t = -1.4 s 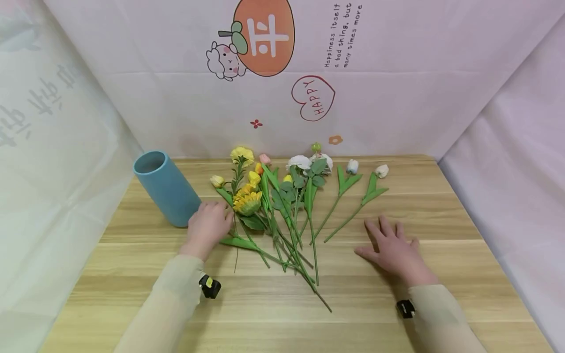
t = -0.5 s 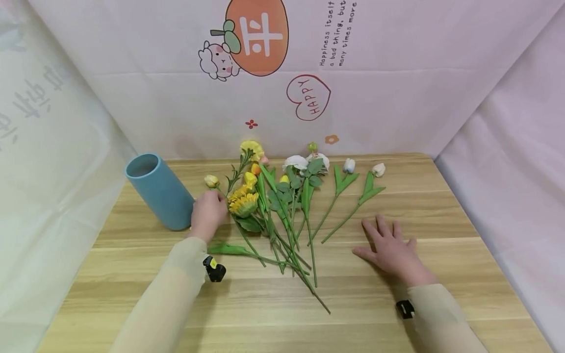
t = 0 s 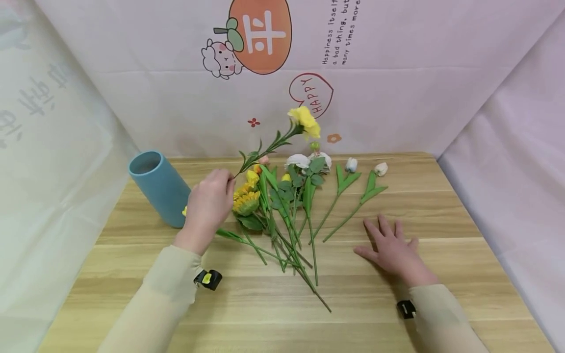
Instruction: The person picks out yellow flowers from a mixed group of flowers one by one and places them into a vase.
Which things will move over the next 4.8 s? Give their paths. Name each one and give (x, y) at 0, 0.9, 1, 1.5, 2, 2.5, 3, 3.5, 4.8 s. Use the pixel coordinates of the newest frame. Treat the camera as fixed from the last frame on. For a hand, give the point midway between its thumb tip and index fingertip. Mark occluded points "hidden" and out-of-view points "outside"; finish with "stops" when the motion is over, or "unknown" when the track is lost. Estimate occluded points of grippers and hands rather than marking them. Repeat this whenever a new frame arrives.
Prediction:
yellow carnation: (305, 122) (347, 162) (333, 153) (188, 30) (160, 74) (171, 96) stops
yellow tulip: (185, 211) (185, 211) (185, 211) (185, 211) (185, 211) (185, 211) (185, 211) (219, 203) (237, 164)
left hand: (239, 182) (223, 161) (216, 155) (165, 139) (155, 162) (198, 192) (238, 218) (247, 228) (224, 225)

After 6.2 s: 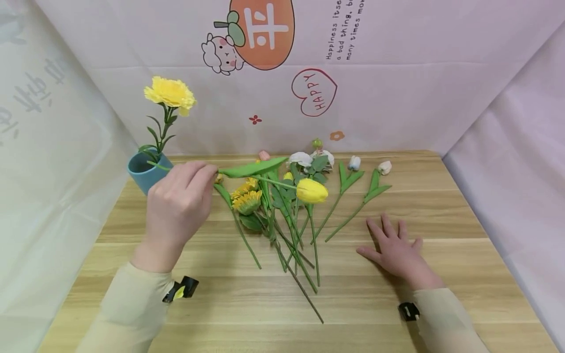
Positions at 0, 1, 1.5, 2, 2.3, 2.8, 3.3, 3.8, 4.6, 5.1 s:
yellow tulip: (312, 191) (156, 113) (129, 154) stops
pale yellow tulip: (218, 177) (218, 177) (218, 177) (218, 177) (218, 177) (218, 177) (216, 176) (215, 176) (257, 159) (301, 186)
left hand: (217, 168) (153, 161) (152, 174) (204, 197) (230, 214) (244, 224) (229, 229) (212, 222) (217, 203) (232, 190)

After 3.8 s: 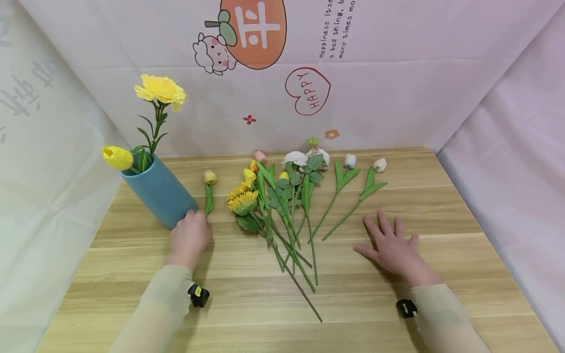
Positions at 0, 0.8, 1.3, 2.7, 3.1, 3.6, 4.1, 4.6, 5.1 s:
pale yellow tulip: (210, 177) (252, 159) (296, 185) (226, 141) (153, 119) (136, 145) stops
left hand: (208, 224) (212, 205) (227, 191) (171, 157) (150, 158) (154, 173) (220, 193) (253, 214) (278, 252)

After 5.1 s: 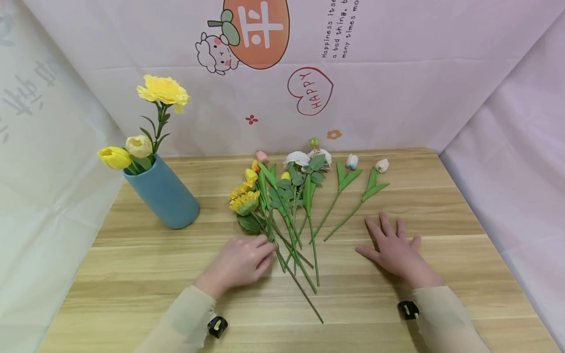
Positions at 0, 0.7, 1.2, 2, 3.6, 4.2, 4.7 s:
large leafy sunflower: (245, 203) (242, 202) (234, 194) (230, 176) (273, 152) hidden hidden
left hand: (279, 252) (277, 262) (251, 254) (212, 231) (196, 160) unknown

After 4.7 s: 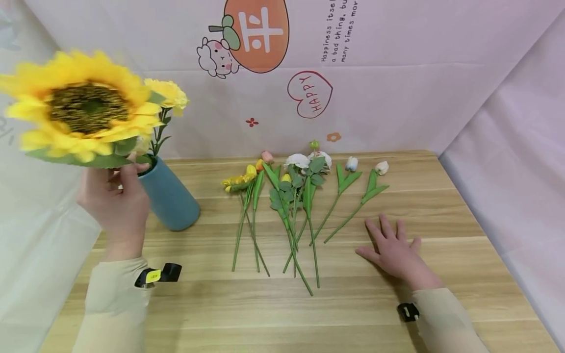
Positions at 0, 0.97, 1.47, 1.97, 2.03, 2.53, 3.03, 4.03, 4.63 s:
large leafy sunflower: hidden (2, 178) (2, 154) outside outside (6, 150) (1, 153) (4, 68) (76, 122)

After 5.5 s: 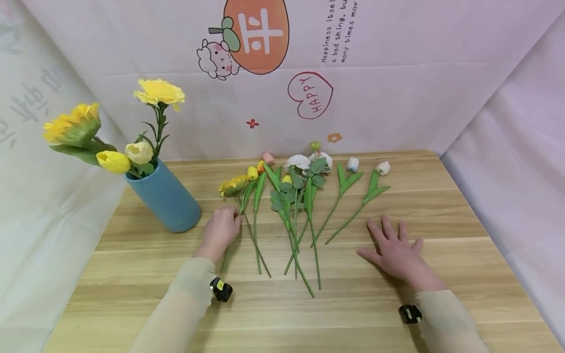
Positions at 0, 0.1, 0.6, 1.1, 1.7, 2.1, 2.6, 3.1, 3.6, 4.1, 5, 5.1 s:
yellow tulip: (252, 174) (254, 174) (288, 171) (311, 170) (213, 104) (154, 94) (146, 137) (145, 148) stops
small sunflower: (234, 186) (234, 186) (234, 186) (234, 186) (234, 186) (234, 186) (234, 186) (234, 186) (234, 186) (234, 186) (263, 182) (267, 182)
left hand: (245, 219) (241, 217) (229, 196) (226, 175) (178, 150) (157, 155) (150, 170) (216, 194) (248, 213) (248, 221) (235, 202) (235, 198)

